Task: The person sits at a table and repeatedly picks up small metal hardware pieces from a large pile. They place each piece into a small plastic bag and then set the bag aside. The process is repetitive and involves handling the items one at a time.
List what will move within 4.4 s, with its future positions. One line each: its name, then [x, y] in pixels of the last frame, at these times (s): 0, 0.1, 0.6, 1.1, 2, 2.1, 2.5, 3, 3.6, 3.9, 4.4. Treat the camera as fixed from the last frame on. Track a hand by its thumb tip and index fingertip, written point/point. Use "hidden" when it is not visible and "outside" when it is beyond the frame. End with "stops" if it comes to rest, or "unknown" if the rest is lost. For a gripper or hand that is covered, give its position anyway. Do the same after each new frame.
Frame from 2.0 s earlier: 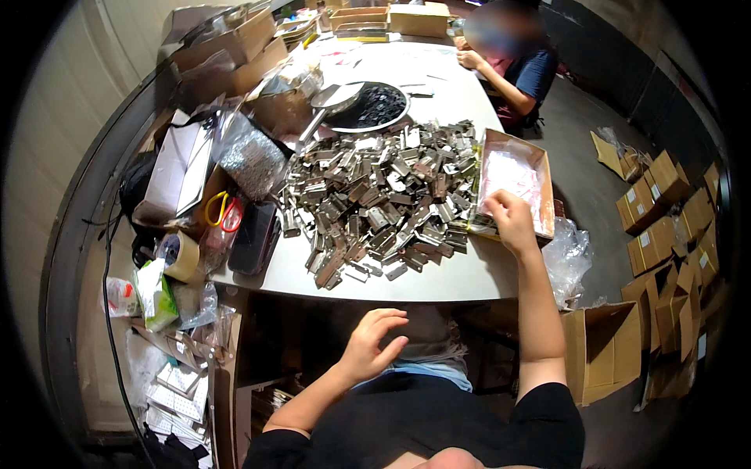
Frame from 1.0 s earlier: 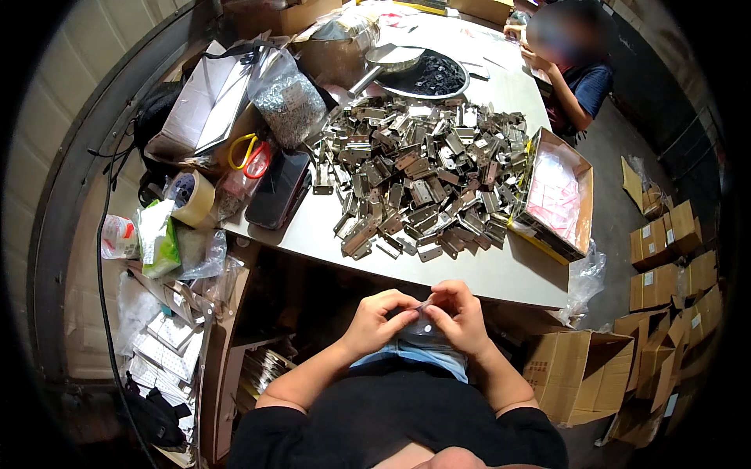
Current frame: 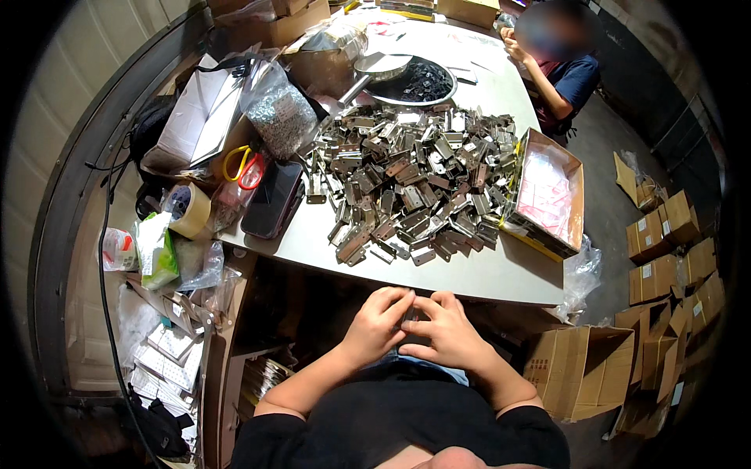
small clear zip bag: [411, 317] [406, 324] [397, 316] [399, 317] [405, 317] [403, 316] [399, 315] [398, 317] [399, 308] [389, 307] [376, 309]
stack of metal angle brackets: hidden hidden hidden hidden [478, 248] [457, 261] [464, 263] [438, 250] [407, 272] [393, 278] [394, 248]
left hand: [404, 324]/[415, 294] [404, 318]/[413, 291] [409, 321]/[404, 304] [414, 321]/[408, 304] [420, 321]/[414, 304] [417, 321]/[411, 303] [415, 321]/[408, 303] [414, 321]/[408, 304] [416, 315]/[410, 294] [406, 313]/[396, 282] [394, 315]/[384, 289]
right hand: [406, 349]/[407, 328] [402, 356]/[402, 337] [446, 258]/[453, 255] [472, 234]/[478, 234] [490, 250]/[491, 245] [468, 265]/[472, 261] [469, 266]/[476, 262] [443, 244]/[447, 242] [416, 274]/[418, 267] [405, 276]/[409, 272] [392, 253]/[400, 249]

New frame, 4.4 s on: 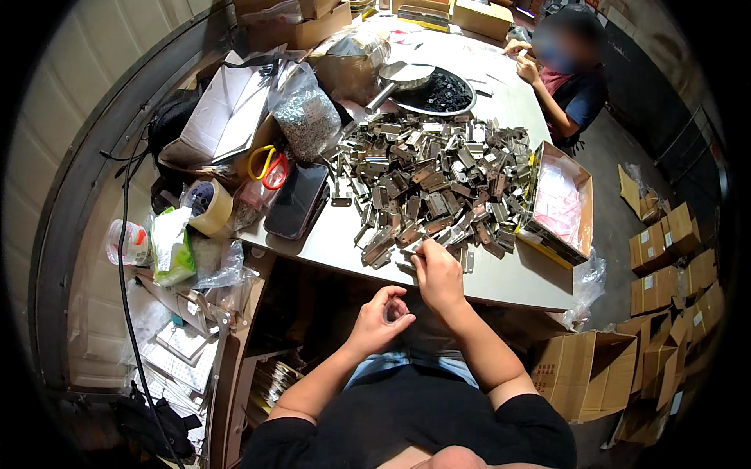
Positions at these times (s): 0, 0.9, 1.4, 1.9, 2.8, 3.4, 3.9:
small clear zip bag: [395, 312] [418, 327] [412, 325] stops
stack of metal angle brackets: [417, 252] [419, 324] [412, 325] stops
stack of metal angle brackets: hidden hidden [463, 281] [497, 256] [471, 270] [468, 268] [441, 255]
left hand: [414, 318]/[404, 292] [427, 330]/[425, 298] [430, 333]/[425, 316] stops
right hand: [414, 257]/[422, 253] [422, 319]/[419, 305] [458, 304]/[456, 286] [497, 256]/[497, 258] [491, 237]/[491, 232] [464, 275]/[473, 266] [439, 260]/[445, 251]

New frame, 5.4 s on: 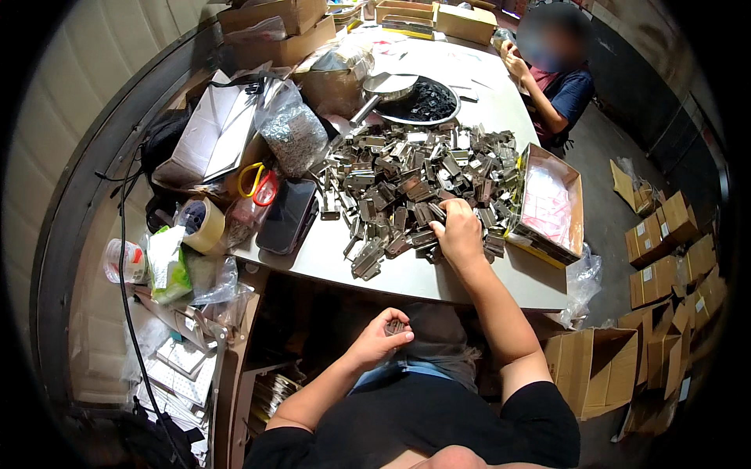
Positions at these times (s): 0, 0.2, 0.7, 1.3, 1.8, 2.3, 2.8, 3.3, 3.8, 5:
small clear zip bag: [395, 328] [396, 327] [407, 317] [421, 326] [420, 335] [430, 324] [449, 297] [466, 275] [466, 272] [623, 348]
stack of metal angle brackets: [395, 328] [396, 327] [407, 317] hidden hidden hidden hidden hidden hidden hidden
stack of metal angle brackets: [438, 213] [438, 215] [444, 261] [425, 321] hidden hidden hidden hidden hidden hidden
left hand: [413, 335]/[407, 322] [412, 335]/[406, 321] [426, 331]/[422, 306] [424, 342]/[430, 300] [433, 355]/[439, 309] [444, 342]/[450, 284] [461, 310]/[467, 285] [462, 265]/[460, 260] [460, 261]/[455, 261] [365, 337]/[361, 334]
right hand: [433, 223]/[443, 208] [438, 226]/[443, 210] [453, 275]/[447, 263] [441, 335]/[431, 323] [430, 345]/[421, 332] [435, 343]/[436, 332] [463, 305]/[468, 298] [473, 272]/[482, 262] [479, 272]/[485, 269] [625, 359]/[627, 363]

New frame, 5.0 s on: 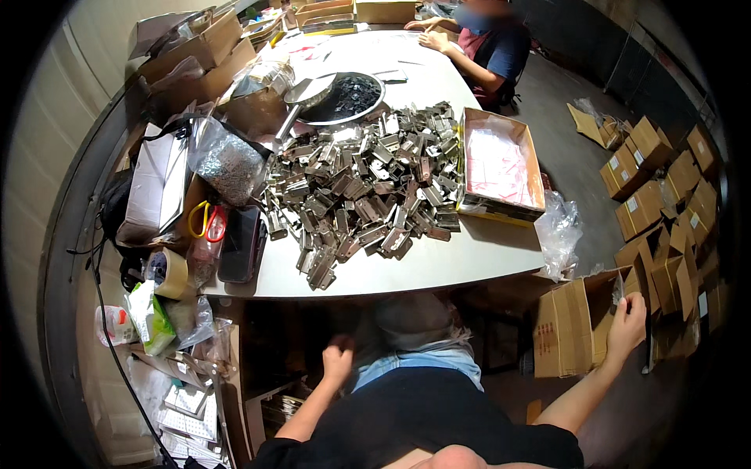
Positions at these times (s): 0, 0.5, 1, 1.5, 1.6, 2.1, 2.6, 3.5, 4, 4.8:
small clear zip bag: hidden hidden hidden hidden hidden hidden hidden [497, 159] [496, 160] [419, 183]
stack of metal angle brackets: hidden hidden hidden hidden hidden [411, 252] [430, 251] stops
left hand: [352, 341]/[348, 338] [344, 400]/[342, 401] [339, 376]/[336, 377] [351, 341]/[347, 334] [363, 341]/[363, 332] [382, 275]/[360, 231] [387, 284]/[368, 239] [394, 268]/[379, 230] [440, 202]/[436, 180] [406, 174]/[415, 171]
right hand: [624, 301]/[627, 305] [507, 292]/[512, 289] [481, 270]/[488, 253] [453, 258]/[466, 233] [429, 263]/[441, 234] [411, 264]/[416, 247] [429, 266]/[438, 243] [493, 171]/[504, 171] [504, 164]/[504, 155] [503, 165]/[505, 157]

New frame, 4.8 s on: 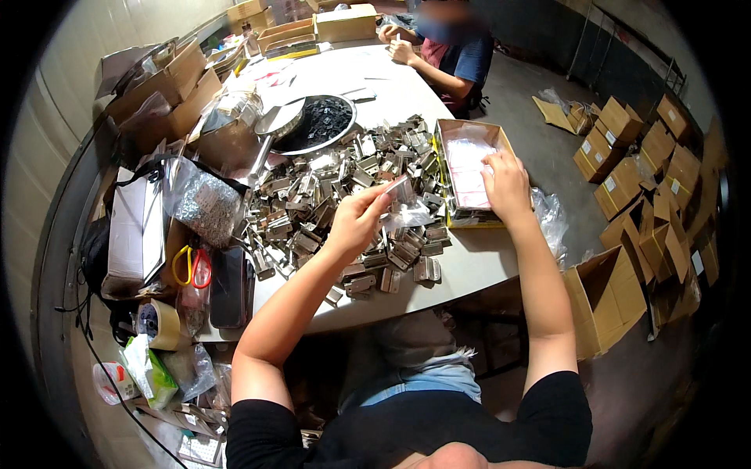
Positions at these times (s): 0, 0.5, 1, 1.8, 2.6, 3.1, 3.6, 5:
small clear zip bag: [405, 204] [432, 328] [436, 332] [432, 346] stops
stack of metal angle brackets: hidden hidden hidden [442, 273] [436, 282] [460, 267] [459, 262] [458, 260]
left hand: [391, 197]/[399, 192] [436, 317]/[438, 313] [434, 343]/[443, 314] [434, 355]/[443, 335] stops
right hand: [485, 173]/[487, 164] [444, 324]/[446, 308] [428, 366]/[432, 343] [451, 274]/[446, 262] [431, 290]/[429, 266] [486, 259]/[487, 256] [474, 258]/[474, 259] [468, 269]/[463, 258]

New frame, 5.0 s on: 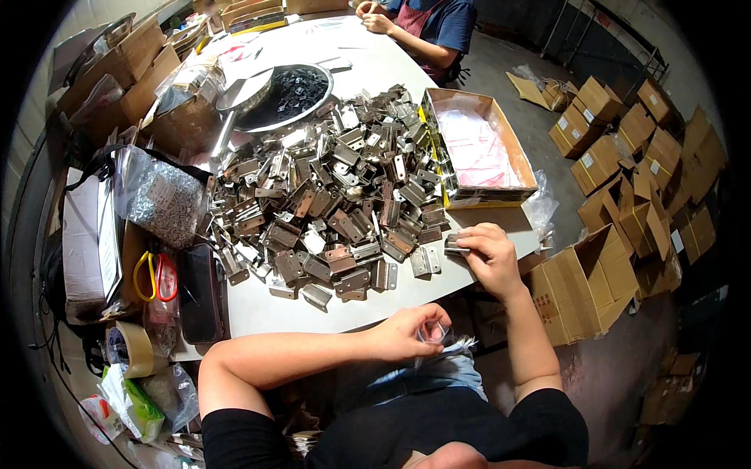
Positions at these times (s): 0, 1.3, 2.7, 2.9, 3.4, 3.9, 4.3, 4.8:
stack of metal angle brackets: [456, 245] [432, 326] stops
stack of metal angle brackets: [426, 261] [426, 261] [458, 250] [453, 255] [459, 254] [430, 248] [455, 257] [443, 318]
right hand: [467, 254]/[463, 242] [447, 324]/[442, 316] [466, 248]/[466, 249] [462, 260]/[461, 251] [461, 267]/[465, 257] [441, 253]/[437, 240] [458, 258]/[465, 250] [456, 314]/[454, 308]

